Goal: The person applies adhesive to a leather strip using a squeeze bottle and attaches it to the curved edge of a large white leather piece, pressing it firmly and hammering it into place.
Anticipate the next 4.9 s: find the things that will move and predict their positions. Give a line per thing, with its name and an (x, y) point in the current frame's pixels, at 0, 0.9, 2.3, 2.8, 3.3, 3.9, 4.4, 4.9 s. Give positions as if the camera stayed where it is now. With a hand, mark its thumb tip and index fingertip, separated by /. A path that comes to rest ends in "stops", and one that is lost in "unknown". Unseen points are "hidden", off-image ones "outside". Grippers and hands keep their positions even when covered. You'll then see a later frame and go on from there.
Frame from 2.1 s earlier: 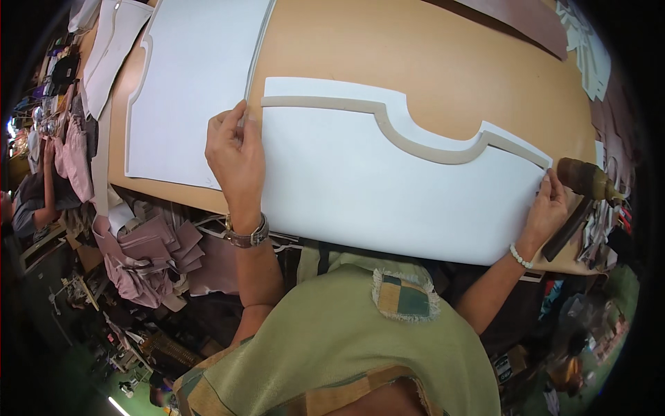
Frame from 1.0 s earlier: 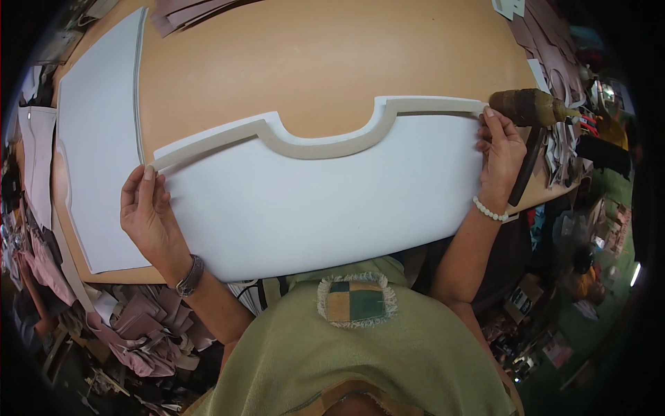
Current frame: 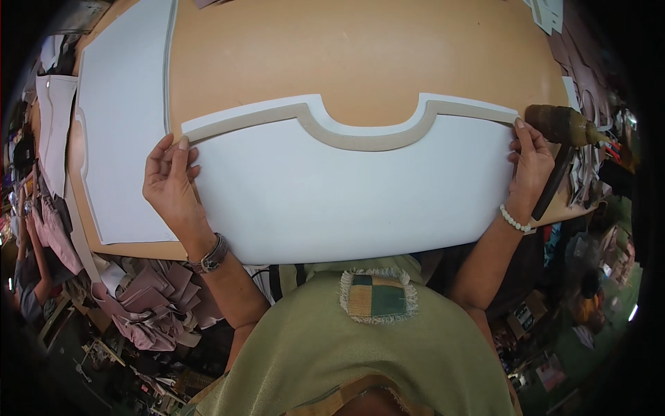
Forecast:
left hand: (179, 141)/(171, 137) (176, 143)/(166, 140) (193, 129)/(177, 128) (191, 135)/(173, 133) (179, 140)/(161, 136) stops

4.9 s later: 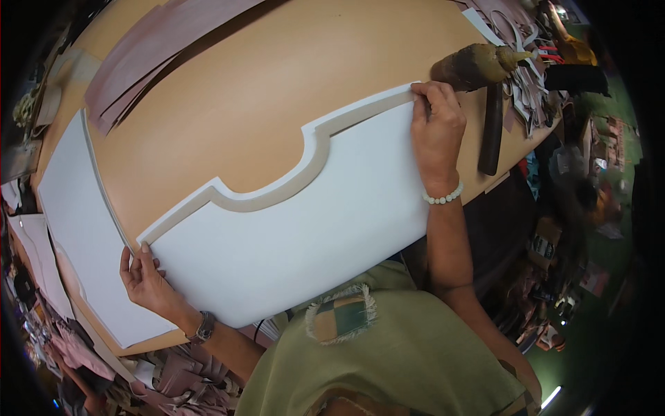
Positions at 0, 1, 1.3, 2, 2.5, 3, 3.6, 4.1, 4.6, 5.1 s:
left hand: (141, 247)/(129, 248) (326, 180)/(329, 149) (321, 182)/(330, 150) (318, 183)/(327, 150) (319, 185)/(321, 154) (318, 181)/(326, 148) (269, 204)/(264, 181) (173, 259)/(155, 250) (179, 257)/(160, 241) (180, 255)/(157, 243)
right hand: (417, 96)/(416, 88) (380, 137)/(389, 100) (380, 137)/(388, 101) (380, 139)/(387, 101) (377, 138)/(386, 100) (353, 158)/(354, 114) (336, 160)/(337, 118) (261, 225)/(234, 173) (251, 246)/(223, 188) unknown

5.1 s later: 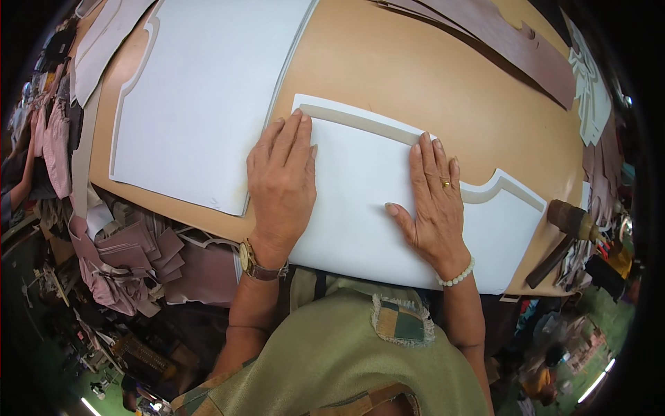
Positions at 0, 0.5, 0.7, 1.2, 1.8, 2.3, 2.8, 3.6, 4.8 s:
large white notched leather panel: (412, 217) (412, 217) (412, 217) (412, 217) (411, 208) (413, 210) (413, 200) stops
dark claw hammer: (553, 259) (553, 259) (553, 259) (553, 259) (553, 259) (553, 259) (553, 259) (553, 259) (560, 240)
left hand: (309, 151)/(305, 120) (303, 155)/(320, 111) (304, 152)/(324, 112) (319, 129)/(330, 107) (350, 121)/(354, 102) (355, 125)/(358, 114) (320, 136)/(327, 105) (327, 137)/(341, 101) (465, 207)/(482, 198)

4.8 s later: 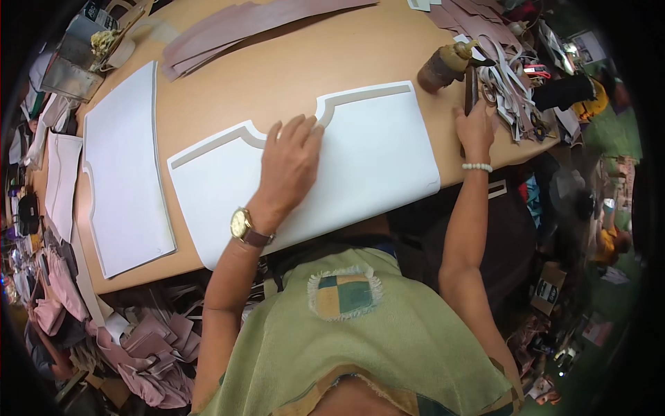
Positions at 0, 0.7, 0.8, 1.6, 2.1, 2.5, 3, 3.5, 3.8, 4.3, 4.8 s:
beige curved strip: (290, 140) (290, 140) (290, 140) (290, 140) (290, 140) (290, 140) (290, 140) (290, 140) (290, 140) (298, 140) (268, 154)
dark claw hammer: (472, 99) (427, 101) (433, 99) (357, 101) (294, 138) (221, 132) (175, 162) (482, 120) (491, 88) (466, 110) (466, 110)
left hand: (314, 145)/(319, 127) (359, 205)/(354, 165) unknown
right hand: (464, 101)/(483, 97) (427, 126)/(444, 94) (429, 126)/(447, 94) (367, 133)/(371, 92) (313, 157)/(320, 140) (253, 145)/(261, 128) (204, 167)/(213, 149) (462, 134)/(463, 134) (477, 94)/(488, 101) (425, 146)/(441, 146) (454, 114)/(446, 98)

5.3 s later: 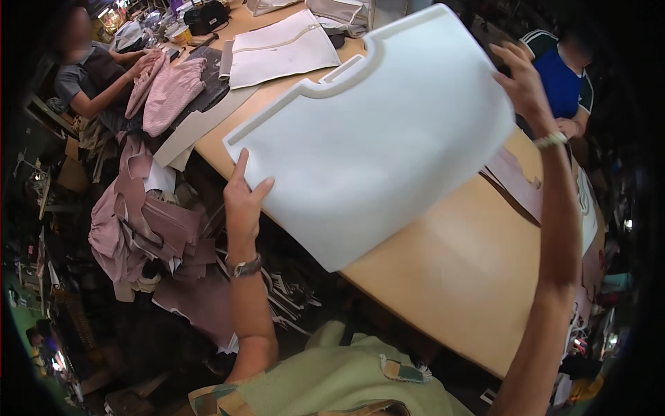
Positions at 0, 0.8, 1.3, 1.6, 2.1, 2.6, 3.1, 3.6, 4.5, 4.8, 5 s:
beige curved strip: (348, 83) (306, 107) (305, 109) hidden hidden hidden hidden hidden hidden hidden hidden
large white notched leather panel: (374, 144) (336, 150) (329, 159) (341, 210) stops
white leather panel with pink reverse: (201, 302) (201, 302) (201, 302) (201, 302) (201, 302) (201, 302) (203, 301) (204, 301) (192, 302) (188, 295) (196, 286)
left hand: (268, 181)/(244, 154) (262, 173)/(243, 158) (256, 170)/(238, 159) (236, 175)/(220, 165) (235, 293)/(227, 289) (245, 315)/(227, 298) (241, 316)/(235, 305) (242, 317)/(239, 313) (212, 295)/(212, 292) (198, 277)/(198, 278) (175, 272)/(173, 270)
right hand: (492, 77)/(487, 56) (361, 146)/(378, 124) (378, 140)/(392, 120) (394, 208)/(414, 181) (428, 253)/(444, 230) (434, 251)/(447, 229) (430, 250)/(445, 228) stops

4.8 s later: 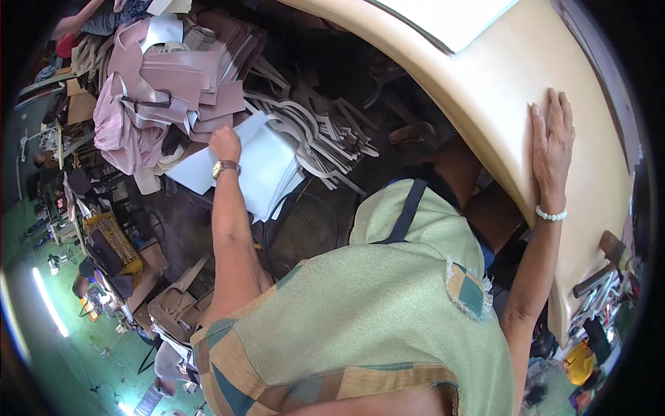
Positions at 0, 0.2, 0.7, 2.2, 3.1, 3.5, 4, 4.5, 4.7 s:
white leather panel with pink reverse: (216, 154) (226, 141) (231, 152) (616, 165) (570, 164) (562, 158) (555, 157) stops
left hand: (228, 130)/(227, 132) (197, 130)/(195, 129) (251, 150)/(250, 150) (627, 213)/(633, 216) (550, 148)/(566, 120) (544, 152)/(561, 119) stops

